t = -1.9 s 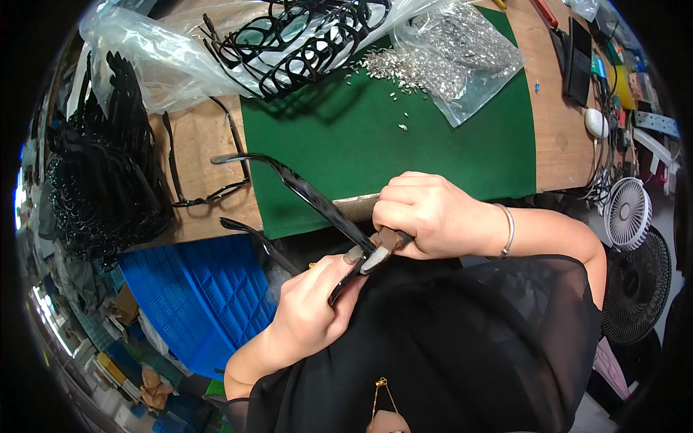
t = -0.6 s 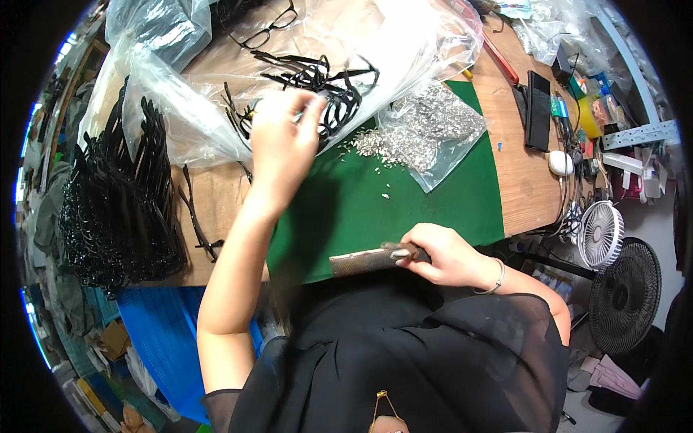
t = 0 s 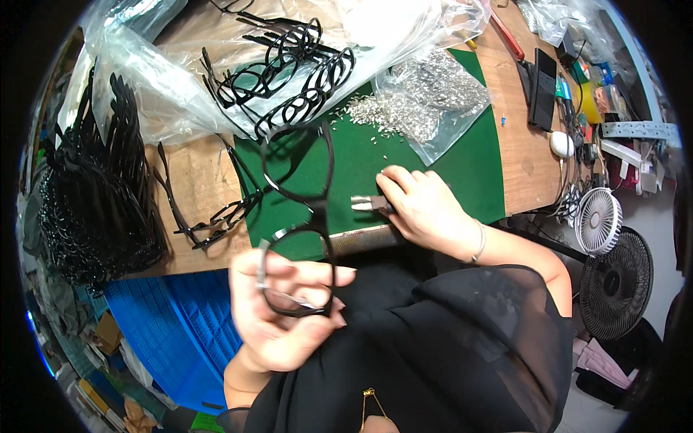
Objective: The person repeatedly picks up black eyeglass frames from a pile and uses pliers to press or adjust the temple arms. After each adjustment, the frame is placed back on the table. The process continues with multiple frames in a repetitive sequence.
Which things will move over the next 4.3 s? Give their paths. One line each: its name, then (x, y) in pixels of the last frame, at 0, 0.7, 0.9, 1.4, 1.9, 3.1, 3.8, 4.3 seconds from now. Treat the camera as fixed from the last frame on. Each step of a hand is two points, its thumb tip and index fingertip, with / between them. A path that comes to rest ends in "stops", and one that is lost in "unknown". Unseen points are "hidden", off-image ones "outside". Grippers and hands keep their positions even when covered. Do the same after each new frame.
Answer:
metal pliers with dark handles: (380, 204) (382, 165) (419, 206) (419, 214) (408, 273) (386, 170) (397, 212) (388, 202)
black eyeglass frame with white tag: (299, 219) (336, 198) (334, 195) (352, 195) (334, 211) (326, 257) (352, 249) (350, 257)
left hand: (325, 308)/(286, 261) (384, 273)/(328, 198) (385, 264)/(320, 193) (395, 256)/(345, 192) (382, 292)/(319, 200) (357, 340)/(311, 235) (376, 271)/(352, 230) (377, 285)/(357, 238)
right hand: (395, 209)/(389, 183) (385, 174)/(393, 165) (392, 230)/(399, 223) (395, 245)/(398, 239) (399, 300)/(400, 283) (391, 183)/(399, 173) (364, 229)/(371, 225) (362, 235)/(365, 235)

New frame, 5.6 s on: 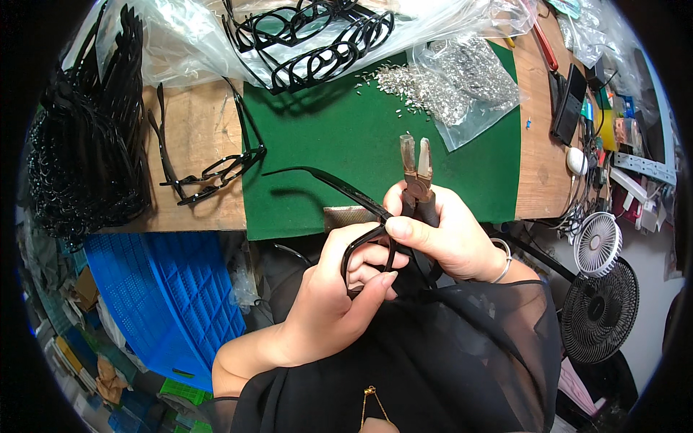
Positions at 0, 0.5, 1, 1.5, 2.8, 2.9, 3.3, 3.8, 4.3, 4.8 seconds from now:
metal pliers with dark handles: (418, 186) (416, 186) (423, 193) (421, 178) (409, 152) (414, 149) (426, 193) (417, 181) (400, 249) (391, 252)
black eyeglass frame with white tag: (367, 241) (368, 243) (366, 242) (374, 224) (358, 222) (357, 221) (376, 228) (362, 233) (335, 269) (336, 261)
left hand: (386, 277)/(376, 226) (385, 281)/(375, 229) (387, 284)/(377, 230) (393, 263)/(380, 210) (377, 257)/(364, 208) (381, 254)/(366, 208) (389, 257)/(368, 210) (385, 268)/(371, 218) (360, 301)/(362, 256) (356, 290)/(364, 266)
right hand: (389, 221)/(389, 224) (385, 221)/(386, 215) (386, 225)/(388, 218) (394, 198)/(394, 203) (412, 162)/(421, 154) (413, 159)/(424, 155) (388, 207)/(393, 203) (378, 215)/(384, 204) (396, 259)/(395, 245) (385, 246)/(396, 235)

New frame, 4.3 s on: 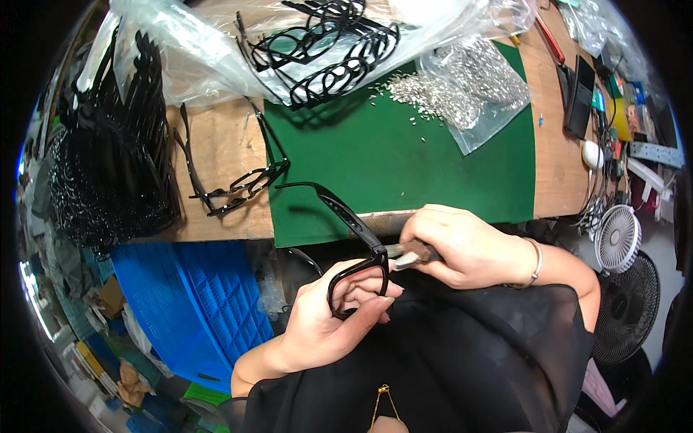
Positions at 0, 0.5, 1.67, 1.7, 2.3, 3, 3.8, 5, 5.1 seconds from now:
metal pliers with dark handles: (418, 252) (410, 255) (444, 230) (452, 233) (400, 191) (412, 193) (470, 209) (419, 181) (427, 175)
black eyeglass frame with white tag: (355, 271) (349, 266) hidden hidden (245, 197) stops
black eyeglass frame: hidden hidden (314, 68) (317, 54) (327, 195) (375, 171) (397, 163) (354, 215) (336, 228)
left hand: (380, 302)/(381, 259) (377, 292)/(384, 269) (347, 44)/(335, 37) (348, 29)/(335, 27) (365, 293)/(305, 208) (415, 277)/(347, 162) (437, 255)/(374, 152) (381, 293)/(329, 205) (378, 302)/(314, 208)
right hand: (415, 262)/(413, 248) (405, 250)/(414, 239) (439, 227)/(439, 219) (448, 233)/(448, 225) (413, 201)/(414, 188) (420, 201)/(422, 192) (446, 248)/(434, 234) (432, 193)/(428, 152) (437, 189)/(433, 149)

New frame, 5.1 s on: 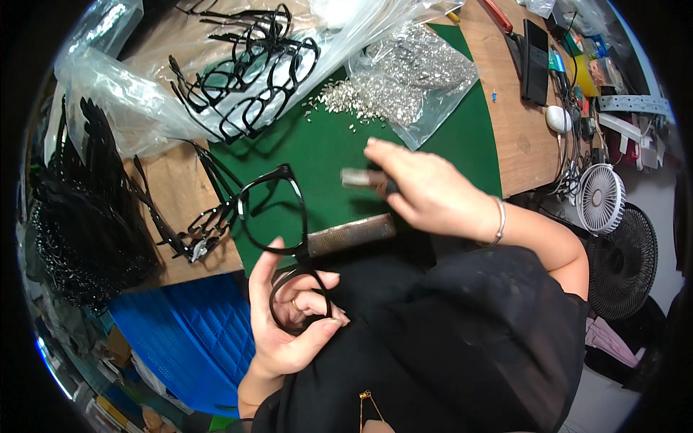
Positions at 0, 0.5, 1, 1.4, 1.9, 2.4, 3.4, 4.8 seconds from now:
metal pliers with dark handles: (377, 181) (358, 136) (390, 207) (378, 194) (379, 203) (382, 201) (385, 204) (373, 271)
black eyeglass frame: (288, 257) (312, 264) (340, 251) (333, 257) (333, 257) (333, 256) (325, 262) (316, 287)
left hand: (341, 321)/(267, 240) (338, 297)/(339, 285) (375, 269)/(343, 229) (372, 277)/(344, 232) (372, 278)/(342, 235) (375, 282)/(348, 232) (363, 291)/(346, 239) (338, 313)/(348, 287)
right hand: (390, 192)/(378, 153) (370, 149)/(377, 140) (356, 224)/(363, 218) (349, 224)/(354, 214) (350, 229)/(350, 219) (358, 221)/(355, 218) (360, 233)/(353, 226) (372, 264)/(382, 252)

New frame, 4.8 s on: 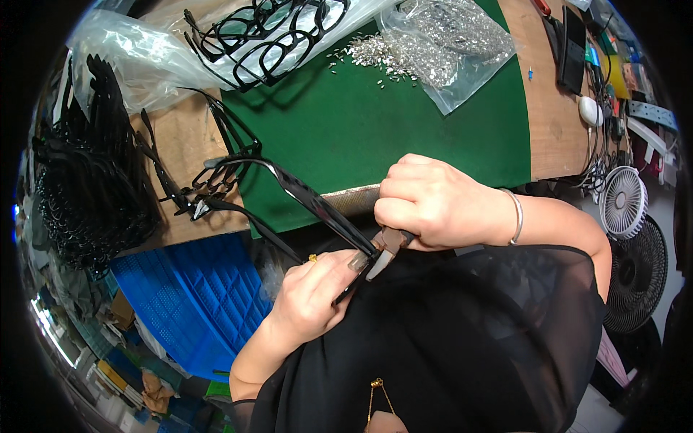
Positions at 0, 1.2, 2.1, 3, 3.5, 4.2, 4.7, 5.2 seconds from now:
metal pliers with dark handles: (392, 239) (404, 164) (383, 120) (379, 84) (459, 148) (451, 179) (413, 240) (426, 195)
black eyeglass frame: (327, 252) (217, 197) (225, 198) stops
black eyeglass frame: hidden hidden outside (313, 167) (345, 134) (352, 139) (336, 153) (341, 137)
left hand: (348, 283)/(363, 254) (244, 205)/(229, 161) unknown
right hand: (391, 232)/(403, 218) (392, 178)/(390, 159) (400, 132)/(392, 97) (391, 101)/(401, 93) (423, 175)/(430, 164) (427, 230)/(406, 206) (422, 267)/(438, 245) (422, 221)/(430, 200)

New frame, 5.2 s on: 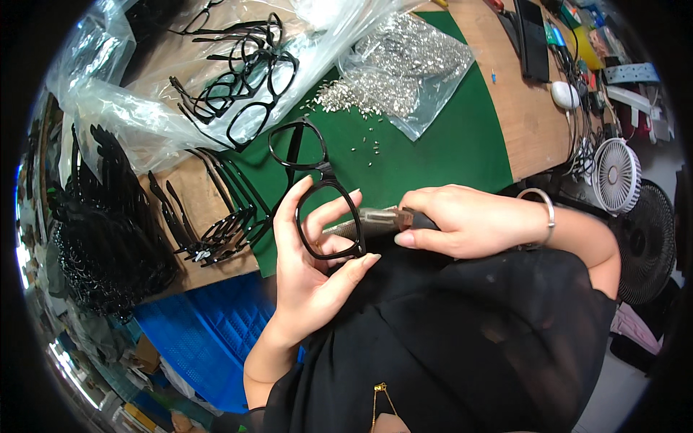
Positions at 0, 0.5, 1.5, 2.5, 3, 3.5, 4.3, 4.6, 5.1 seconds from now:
metal pliers with dark handles: (405, 220) (373, 155) (390, 177) (403, 204) (386, 274) (379, 261) (390, 199) (396, 188) (392, 178)
black eyeglass frame: (221, 232) (221, 232) (221, 232) (221, 232) (221, 232) (221, 232) (226, 254) (171, 327) (86, 259)
black eyeglass frame with white tag: (218, 242) (218, 242) (218, 242) (218, 242) (218, 242) (218, 242) (225, 258) (178, 325) (89, 259)
black eyeglass frame: (234, 246) (234, 246) (234, 246) (234, 246) (234, 246) (234, 246) (237, 259) (181, 330) (92, 262)
black eyeglass frame: (319, 184) (300, 251) (357, 244) (345, 272) (343, 300) (328, 291) (238, 258) (197, 318) (96, 258)
black eyeglass frame: (212, 233) (212, 233) (212, 233) (212, 233) (212, 233) (212, 233) (223, 245) (190, 300) (91, 243)
left hand: (369, 257)/(303, 179) (345, 326)/(282, 232) (382, 275)/(357, 230) (376, 310)/(358, 249) (369, 324)/(362, 289) (357, 310)/(355, 281) (247, 254)/(231, 238) (188, 325)/(177, 299) (88, 263)/(79, 239)
right hand: (403, 244)/(412, 223) (385, 165)/(387, 152) (362, 224)/(367, 207) (375, 268)/(363, 228) (395, 281)/(380, 264) (389, 261)/(382, 245) (387, 221)/(381, 201) (388, 212)/(385, 196) (388, 202)/(386, 184)

